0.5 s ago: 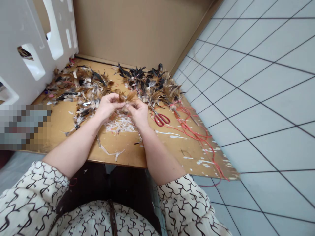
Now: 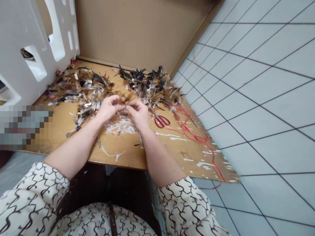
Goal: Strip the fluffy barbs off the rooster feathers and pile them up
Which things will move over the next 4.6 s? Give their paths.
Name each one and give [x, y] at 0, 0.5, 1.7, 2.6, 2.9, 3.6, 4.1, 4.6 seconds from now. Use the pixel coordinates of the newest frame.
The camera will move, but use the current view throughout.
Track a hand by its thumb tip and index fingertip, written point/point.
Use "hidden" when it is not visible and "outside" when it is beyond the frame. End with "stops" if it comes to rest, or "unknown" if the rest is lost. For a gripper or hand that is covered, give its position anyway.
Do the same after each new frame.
small brown feather tuft: [126, 99] [123, 97] [121, 97] [121, 96] [122, 97] [128, 97] [153, 95] hidden
left hand: [128, 107]/[123, 103] [126, 105]/[120, 103] [126, 106]/[119, 104] [126, 106]/[119, 106] [127, 106]/[119, 107] [128, 105]/[122, 105] [124, 107]/[123, 108] [126, 110]/[126, 111]
right hand: [125, 106]/[126, 106] [124, 107]/[126, 109] [122, 109]/[124, 109] [122, 109]/[123, 110] [122, 110]/[124, 111] [127, 106]/[129, 109] [148, 97]/[155, 96] [141, 97]/[148, 89]

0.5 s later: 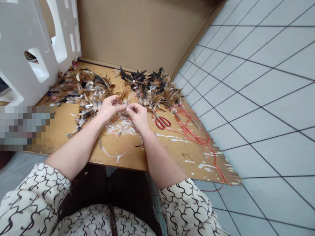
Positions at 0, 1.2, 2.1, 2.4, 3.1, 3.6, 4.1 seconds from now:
small brown feather tuft: [125, 98] [122, 98] [122, 98] [123, 98] [130, 98] [154, 96] hidden
left hand: [128, 106]/[122, 104] [127, 107]/[121, 105] [128, 107]/[120, 107] [128, 108]/[120, 108] [129, 107]/[123, 107] [125, 108]/[124, 109] [127, 111]/[127, 113]
right hand: [125, 108]/[127, 110] [123, 110]/[125, 110] [123, 110]/[124, 111] [123, 111]/[125, 112] [128, 107]/[130, 110] [149, 99]/[156, 98] [142, 98]/[149, 91]

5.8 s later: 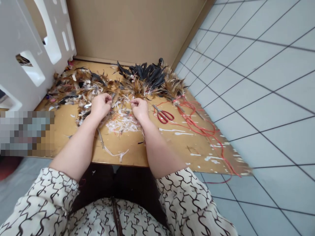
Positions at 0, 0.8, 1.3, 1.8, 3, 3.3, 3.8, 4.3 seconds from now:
thin pale feather: hidden [117, 106] [118, 104] [121, 105] [118, 109] [121, 109] [120, 108] [126, 103]
left hand: [110, 103]/[112, 101] [113, 105]/[115, 102] [113, 103]/[115, 104] [124, 105]/[122, 106] [118, 106]/[118, 102] [117, 105]/[117, 102] [120, 106]/[119, 104] [118, 106]/[116, 103]
right hand: [132, 105]/[127, 103] [121, 111]/[116, 108] [123, 108]/[118, 106] [120, 102]/[122, 102] [120, 111]/[122, 110] [124, 108]/[127, 108] [117, 105]/[120, 106] [133, 101]/[135, 101]

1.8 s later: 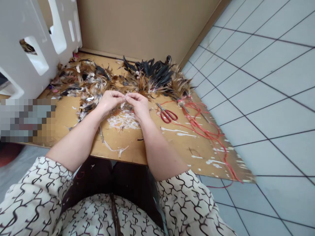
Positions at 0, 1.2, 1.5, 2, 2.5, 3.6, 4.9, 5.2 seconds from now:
thin pale feather: [125, 99] [122, 103] [124, 103] [123, 102] [129, 98] [145, 99] [132, 107] [131, 106]
left hand: [128, 100]/[126, 100] [121, 100]/[121, 96] [121, 99]/[120, 96] [123, 100]/[122, 98] [121, 100]/[120, 97] [115, 110]/[117, 110] [121, 110]/[124, 107] [117, 109]/[122, 108]
right hand: [124, 97]/[126, 96] [123, 105]/[125, 105] [127, 103]/[131, 103] [121, 99]/[124, 100] [137, 96]/[139, 96] [152, 97]/[150, 97] unknown

